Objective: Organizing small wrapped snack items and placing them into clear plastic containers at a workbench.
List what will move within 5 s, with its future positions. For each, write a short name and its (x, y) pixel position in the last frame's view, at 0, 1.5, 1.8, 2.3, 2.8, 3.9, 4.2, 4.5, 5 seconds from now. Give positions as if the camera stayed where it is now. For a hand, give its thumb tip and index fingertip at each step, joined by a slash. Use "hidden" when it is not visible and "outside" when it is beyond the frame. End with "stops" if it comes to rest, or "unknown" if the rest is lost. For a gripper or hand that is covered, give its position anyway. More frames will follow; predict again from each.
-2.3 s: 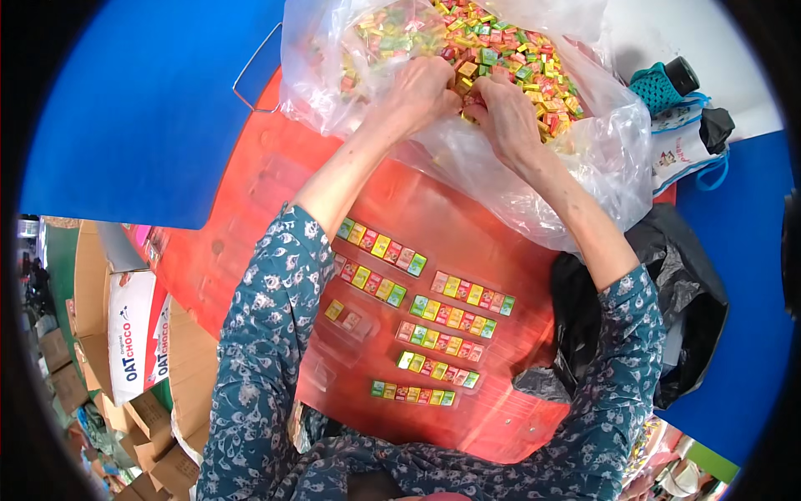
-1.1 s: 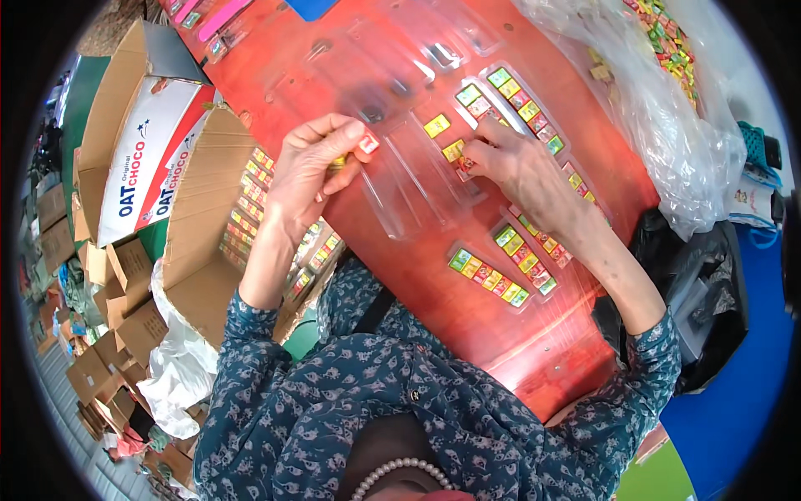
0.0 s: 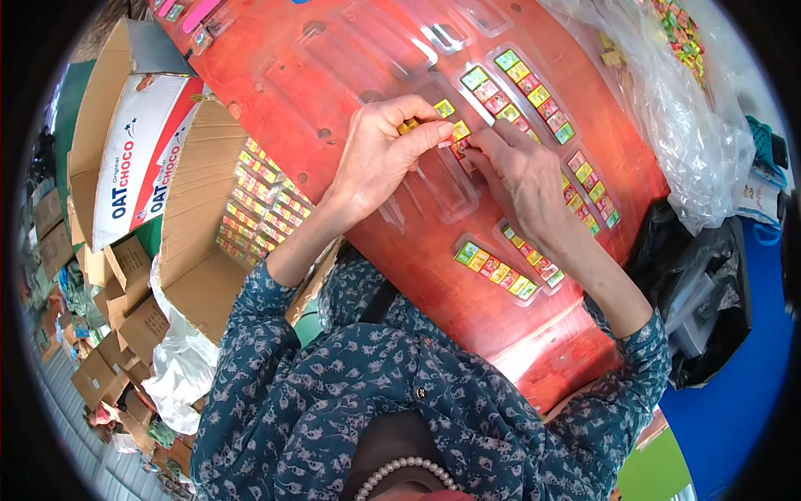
handful of wrapped candies: (408, 127) (381, 115) (393, 117) (395, 116) (401, 115) (398, 114) (400, 114) (398, 113) (362, 112)
red wrapped candy: (444, 142) (425, 128) (440, 127) (440, 125) (445, 123) (442, 123) (443, 124) (440, 121) (410, 113)
pale pink wrapped candy: hidden (485, 153) (484, 164) (481, 167) (477, 171) (473, 163) (466, 155) stops
left hand: (446, 127)/(444, 133) (425, 110)/(425, 119) (434, 111)/(437, 119) (436, 112)/(436, 119) (441, 111)/(441, 119) (438, 111)/(437, 115) (439, 112)/(439, 115) (437, 111)/(436, 115) (404, 103)/(408, 109)
right hand: (478, 157)/(488, 153) (504, 158)/(496, 145) (501, 175)/(500, 163) (505, 177)/(497, 158) (498, 170)/(493, 156) (500, 179)/(499, 164) (492, 172)/(495, 156) (491, 179)/(492, 160) (463, 111)/(458, 97)

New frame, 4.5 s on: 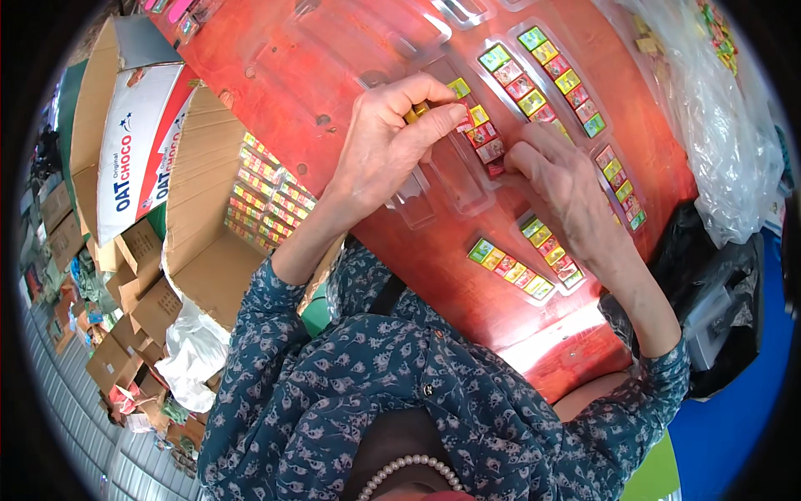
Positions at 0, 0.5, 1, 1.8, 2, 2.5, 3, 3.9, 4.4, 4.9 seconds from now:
handful of wrapped candies: (417, 111) (376, 112) (373, 101) (404, 104) (390, 94) (379, 99) (402, 103) (409, 102) (382, 107) (349, 112)
red wrapped candy: (464, 121) (430, 113) (427, 101) (456, 70) (477, 60) (464, 63) (462, 88) (475, 72) hidden hidden
pink wrapped candy: hidden hidden hidden hidden (368, 135) (354, 137) (374, 147) (376, 147) (399, 121) (422, 97)
yellow wrapped candy: hidden hidden hidden hidden (410, 76) (397, 79) (428, 81) (440, 77) (462, 63) (485, 49)
left hand: (461, 111)/(460, 113) (423, 103)/(428, 108) (418, 88)/(423, 97) (439, 55)/(451, 67) (393, 36)/(436, 53) (344, 58)/(411, 55) (355, 54)/(449, 65) (360, 49)/(449, 59) (349, 77)/(415, 73) (338, 76)/(376, 70)
right hand: (517, 184)/(520, 165) (490, 110)/(485, 95) (488, 95)/(473, 79) (464, 86)/(461, 61) (493, 64)/(485, 49) (479, 71)/(471, 58) (462, 57)/(439, 58) (456, 81)/(453, 72) (363, 176)/(377, 155) (461, 66)/(478, 49)

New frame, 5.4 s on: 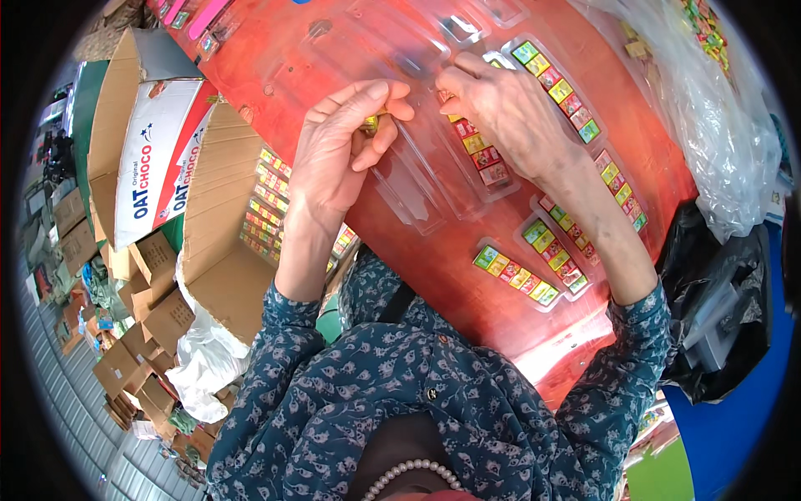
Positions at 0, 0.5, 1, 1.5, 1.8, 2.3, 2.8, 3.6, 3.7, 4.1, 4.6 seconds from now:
handful of wrapped candies: (370, 123) (397, 98) (439, 113) (462, 117) (460, 123) (453, 124) (406, 111) (395, 124) (390, 124) (387, 124) (395, 119)
pink wrapped candy: (447, 95) (461, 103) stops
green wrapped candy: hidden hidden hidden hidden hidden hidden hidden (478, 57) (462, 64) (448, 79) (453, 94)
red wrapped candy: hidden hidden hidden hidden hidden hidden hidden hidden (495, 62) (480, 75) hidden
left hand: (378, 86)/(402, 87) (388, 53)/(439, 68) (442, 78)/(456, 75) (479, 82)/(492, 87) (476, 90)/(489, 94) (472, 93)/(483, 94) (424, 69)/(443, 72) (391, 88)/(419, 89) (385, 91)/(412, 89) (380, 90)/(407, 89) (385, 85)/(415, 85)
right hand: (458, 102)/(465, 95) (500, 52)/(481, 58) (609, 29)/(617, 14) (678, 12)/outside (683, 9)/(689, 8) outside/(690, 3) (689, 7)/(678, 3) (475, 68)/(476, 68) (463, 68)/(462, 62) (461, 81)/(460, 70) (468, 86)/(465, 78)

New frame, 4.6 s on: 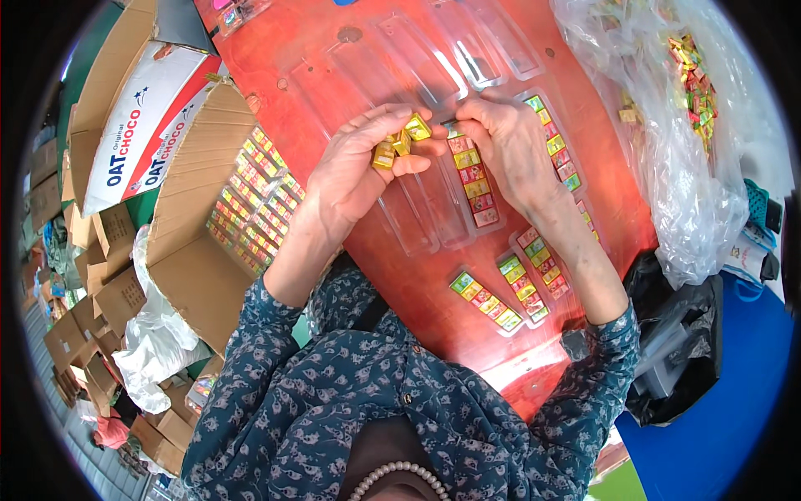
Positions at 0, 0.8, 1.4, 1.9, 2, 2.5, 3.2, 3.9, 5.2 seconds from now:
handful of wrapped candies: (399, 142) (398, 156) (419, 127) (371, 154) (372, 153) (398, 189) (380, 179) (378, 173) (390, 168)
red wrapped candy: hidden hidden hidden (448, 199) (444, 196) (443, 199) (449, 185) (435, 185) hidden
yellow wrapped candy: (418, 128) (419, 145) (444, 131) (400, 153) (400, 161) (416, 211) (404, 203) (409, 187) (447, 201)
left hand: (399, 108)/(424, 113) (407, 122)/(430, 127) (443, 108)/(455, 118) (404, 135)/(412, 132) (404, 146)/(410, 138) (436, 189)/(436, 186) (417, 180)/(412, 180) (411, 169)/(417, 169) (379, 110)/(434, 147)
right hand: (468, 122)/(466, 114) (509, 211)/(517, 203) (507, 209)/(512, 193) (457, 210)/(461, 201) (449, 203)/(457, 193) (452, 199)/(457, 190) (457, 179)/(456, 176) (453, 179)/(447, 168) (458, 195)/(466, 178)

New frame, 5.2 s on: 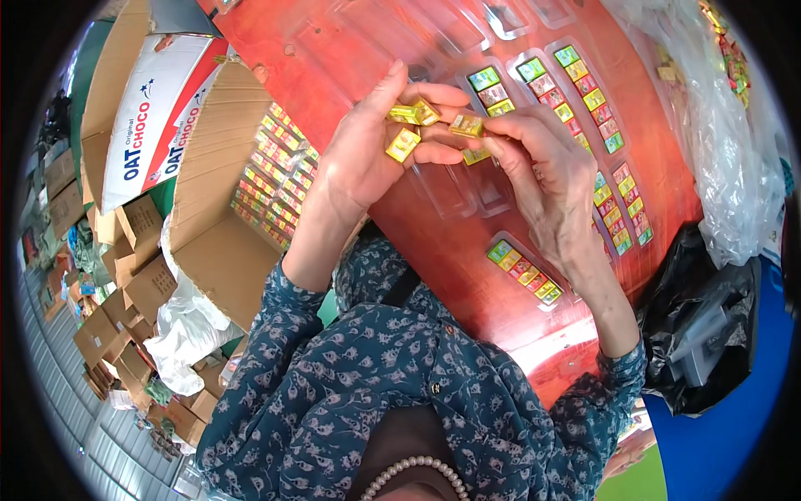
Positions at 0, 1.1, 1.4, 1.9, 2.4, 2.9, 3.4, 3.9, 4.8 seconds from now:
handful of wrapped candies: (411, 124) (399, 112) (430, 124) hidden hidden hidden hidden hidden (457, 113)
yellow wrapped candy: (467, 124) (464, 113) (463, 115) (463, 118) (459, 106) (458, 102) (459, 104) (457, 107) (467, 123)
left hand: (393, 61)/(460, 99) (432, 102)/(446, 94) (461, 127)/(459, 111) (458, 128)/(458, 107) (459, 143)/(456, 132) (450, 134)/(450, 125) (467, 146)/(463, 134) (450, 120)/(446, 108) (464, 70)/(489, 84)
right hand: (491, 151)/(498, 131) (483, 116)/(490, 102) (480, 118)/(486, 111) (489, 146)/(492, 139) (486, 146)/(486, 138) (492, 145)/(491, 136) (510, 140)/(511, 133) (501, 170)/(509, 156) (569, 161)/(578, 147)

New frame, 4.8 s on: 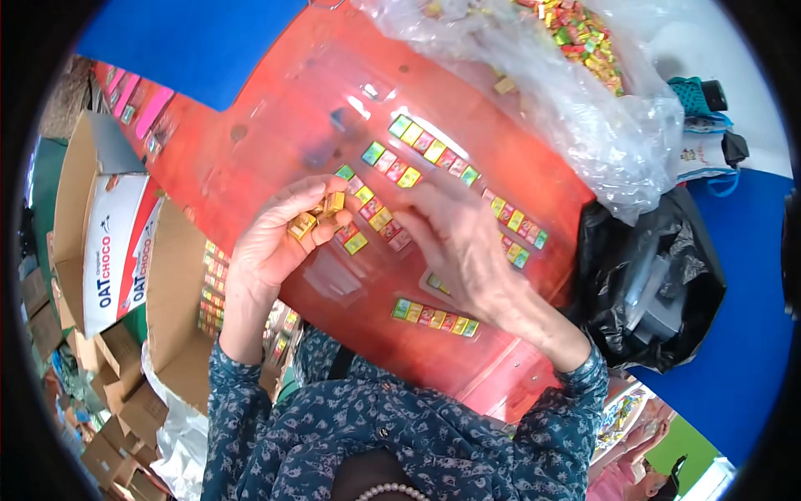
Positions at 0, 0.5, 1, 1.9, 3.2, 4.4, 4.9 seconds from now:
handful of wrapped candies: (318, 214) (533, 19) (535, 24) (538, 32) (287, 245) (336, 300) (346, 295)
red and white wrapped candy: hidden hidden hidden hidden (404, 231) (401, 243) (397, 250)
left hand: (311, 182)/(336, 182) (559, 6)/(566, 15) (545, 56)/(550, 39) outside/(570, 12) (259, 226)/(308, 206) (322, 275)/(344, 268) (337, 269)/(354, 263)
right hand: (414, 215)/(414, 201) (563, 56)/(577, 46) (560, 54)/(566, 50) (557, 14)/(552, 8) (422, 221)/(414, 217) (414, 250)/(413, 235) (417, 257)/(397, 247)

